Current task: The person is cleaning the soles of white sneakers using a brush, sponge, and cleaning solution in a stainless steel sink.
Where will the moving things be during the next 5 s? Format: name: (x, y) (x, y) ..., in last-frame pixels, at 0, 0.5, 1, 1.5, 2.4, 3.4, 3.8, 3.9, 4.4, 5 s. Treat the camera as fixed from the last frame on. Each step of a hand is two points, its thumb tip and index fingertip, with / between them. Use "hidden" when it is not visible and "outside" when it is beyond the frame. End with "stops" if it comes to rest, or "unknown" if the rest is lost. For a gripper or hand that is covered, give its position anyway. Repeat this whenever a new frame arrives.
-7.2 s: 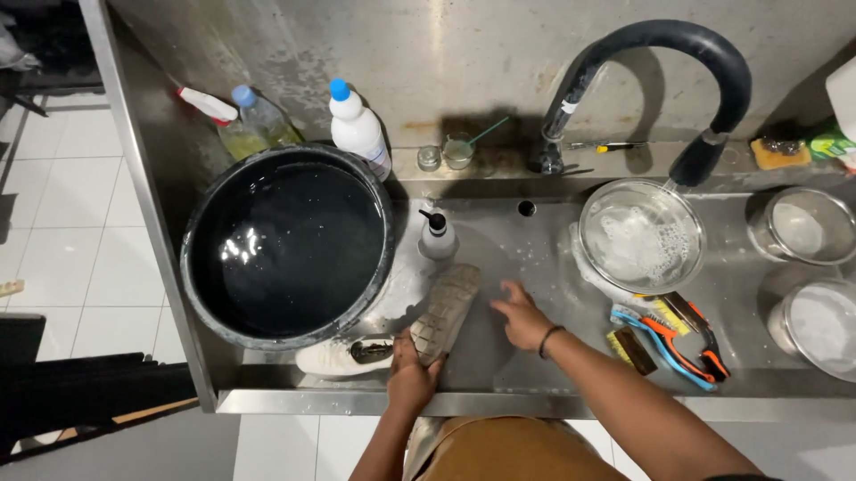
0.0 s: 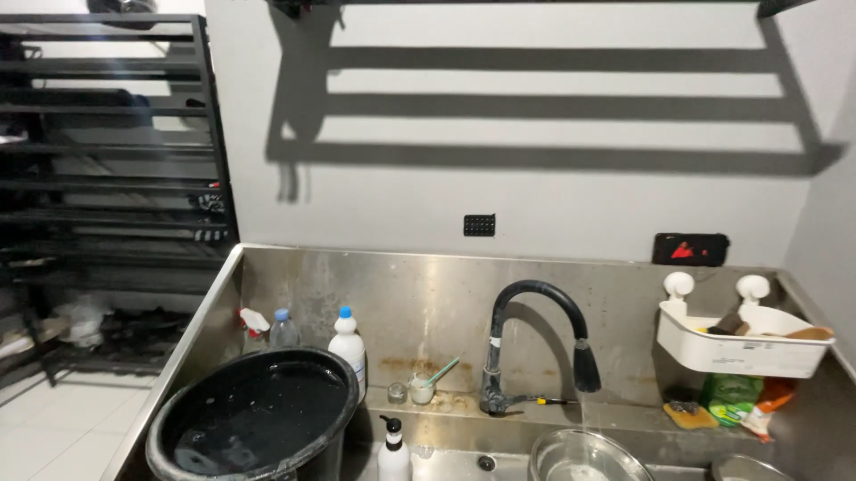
white bottle with black pump: (393, 454) (393, 454) (386, 446) outside outside outside outside outside outside outside

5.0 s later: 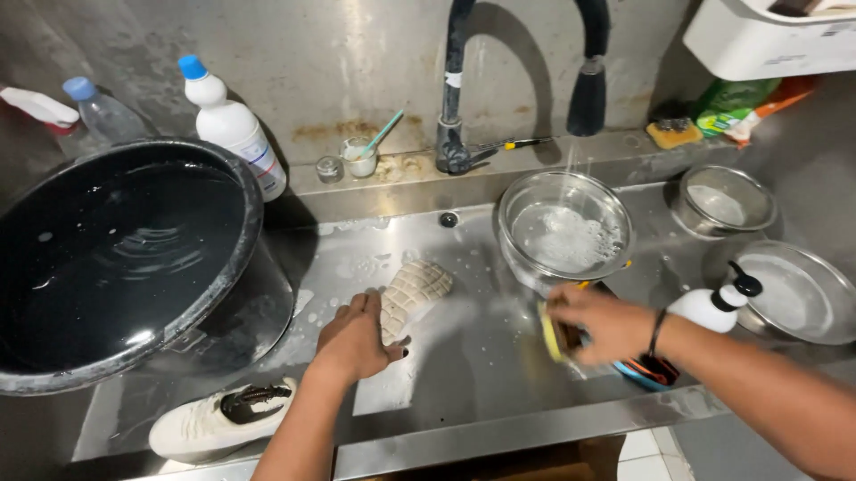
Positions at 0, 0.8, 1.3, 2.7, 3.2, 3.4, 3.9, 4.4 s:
white sneaker with grid-patterned sole: (411, 297) (360, 281) (394, 298) (365, 275) (393, 292) (410, 292) (407, 301) (401, 317)
wooden scrub brush with yellow bristles: (559, 330) (446, 218) (519, 240) (482, 343) (492, 349) (496, 341) (534, 218) (408, 243)
left hand: (403, 345)/(374, 294) (358, 326)/(335, 283) (384, 334)/(364, 293) (365, 310)/(338, 279) (387, 328)/(368, 290) (404, 333)/(376, 285) (402, 337)/(369, 294) (398, 359)/(362, 323)
right hand: (576, 352)/(545, 309) (445, 234)/(445, 209) (513, 255)/(520, 234) (422, 235)/(416, 230) (504, 370)/(471, 330) (513, 368)/(487, 344) (526, 222)/(525, 208) (408, 253)/(403, 244)

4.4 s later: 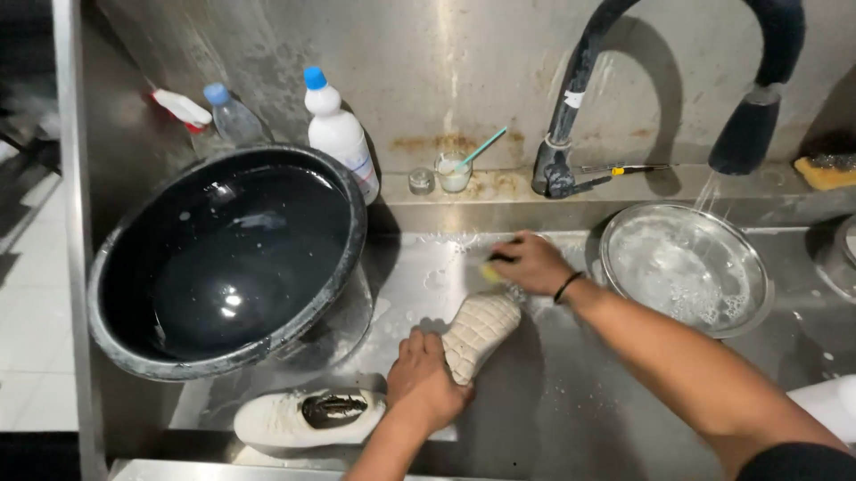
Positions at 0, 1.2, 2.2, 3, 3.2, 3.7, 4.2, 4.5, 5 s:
white sneaker with grid-patterned sole: (476, 337) (476, 338) (477, 334) (485, 324) (483, 321) (487, 318) (483, 328) (490, 326) (496, 331)
wooden scrub brush with yellow bristles: (499, 265) (506, 325) (492, 312) (523, 279) (480, 326) (522, 271) (505, 283) (537, 268) (636, 250)
left hand: (470, 381)/(435, 337) (473, 381)/(438, 351) (475, 385)/(444, 345) (475, 379)/(443, 340) (472, 378)/(446, 341) (474, 375)/(444, 339) (479, 372)/(446, 334) (478, 373)/(446, 336) (475, 386)/(443, 316)
right hand: (489, 269)/(484, 258) (487, 326)/(483, 311) (479, 316)/(475, 303) (508, 295)/(508, 284) (476, 336)/(475, 325) (506, 287)/(510, 274) (489, 309)/(485, 297) (518, 281)/(518, 264) (620, 259)/(629, 240)

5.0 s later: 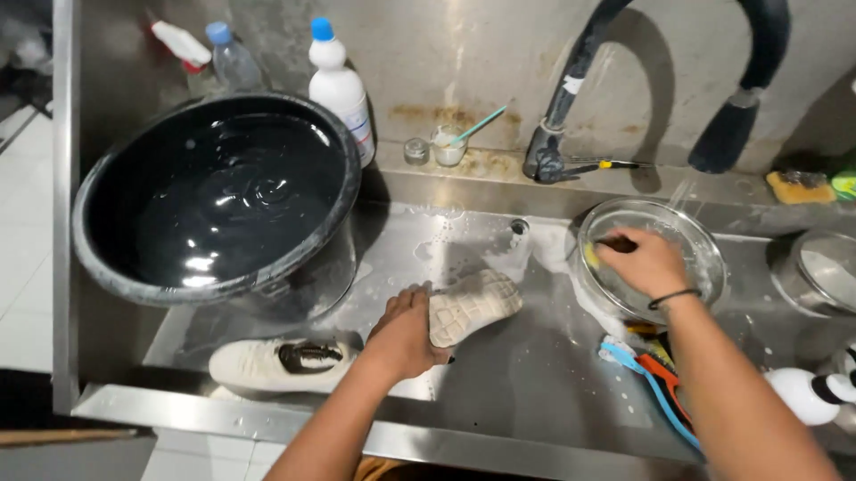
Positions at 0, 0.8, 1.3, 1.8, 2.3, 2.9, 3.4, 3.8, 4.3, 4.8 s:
white sneaker with grid-patterned sole: (471, 309) (461, 301) (472, 293) (467, 298) (466, 296) (463, 300) (452, 307) (470, 310) (452, 309) (466, 314)
wooden scrub brush with yellow bristles: (607, 247) (498, 266) (446, 313) (520, 272) (455, 304) (519, 261) (539, 255) (551, 251) (453, 311) (525, 282)
left hand: (445, 356)/(423, 291) (460, 337)/(440, 302) (459, 329)/(440, 298) (460, 329)/(434, 295) (446, 334)/(439, 305) (439, 337)/(419, 296) (422, 346)/(409, 305) (449, 363)/(429, 301) (441, 359)/(419, 322) (442, 354)/(425, 315)
right hand: (594, 258)/(604, 242) (480, 271)/(494, 251) (442, 311)/(452, 278) (504, 272)/(512, 256) (458, 307)/(454, 294) (502, 261)/(503, 258) (540, 261)/(546, 245) (534, 257)/(545, 248) (460, 309)/(458, 297) (500, 295)/(501, 276)

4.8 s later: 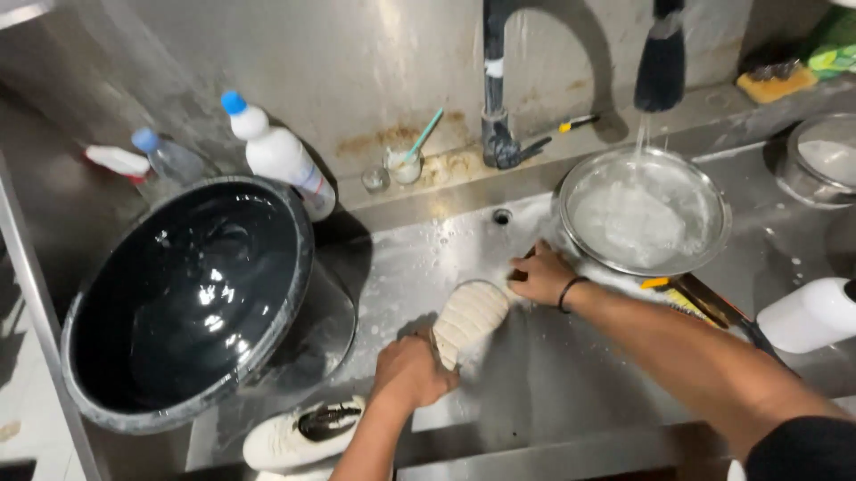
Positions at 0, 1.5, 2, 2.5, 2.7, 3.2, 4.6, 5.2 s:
white sneaker with grid-patterned sole: (468, 322) (441, 332) (446, 326) (443, 325) (445, 327) (441, 338) (441, 338) (458, 319)
wooden scrub brush with yellow bristles: (522, 267) (513, 341) (512, 293) (513, 332) (521, 358) (604, 228) (503, 268) (516, 235)
left hand: (456, 370)/(430, 334) (461, 357)/(461, 301) (463, 323)/(462, 299) (463, 316)/(464, 297) (462, 315)/(463, 295) (504, 364)/(498, 293) (497, 328)/(456, 286) (487, 297)/(421, 277)
right hand: (500, 288)/(497, 268) (523, 371)/(506, 338) (511, 340)/(500, 315) (517, 356)/(511, 334) (527, 384)/(512, 357) (590, 248)/(593, 219) (502, 287)/(500, 256) (515, 250)/(513, 218)

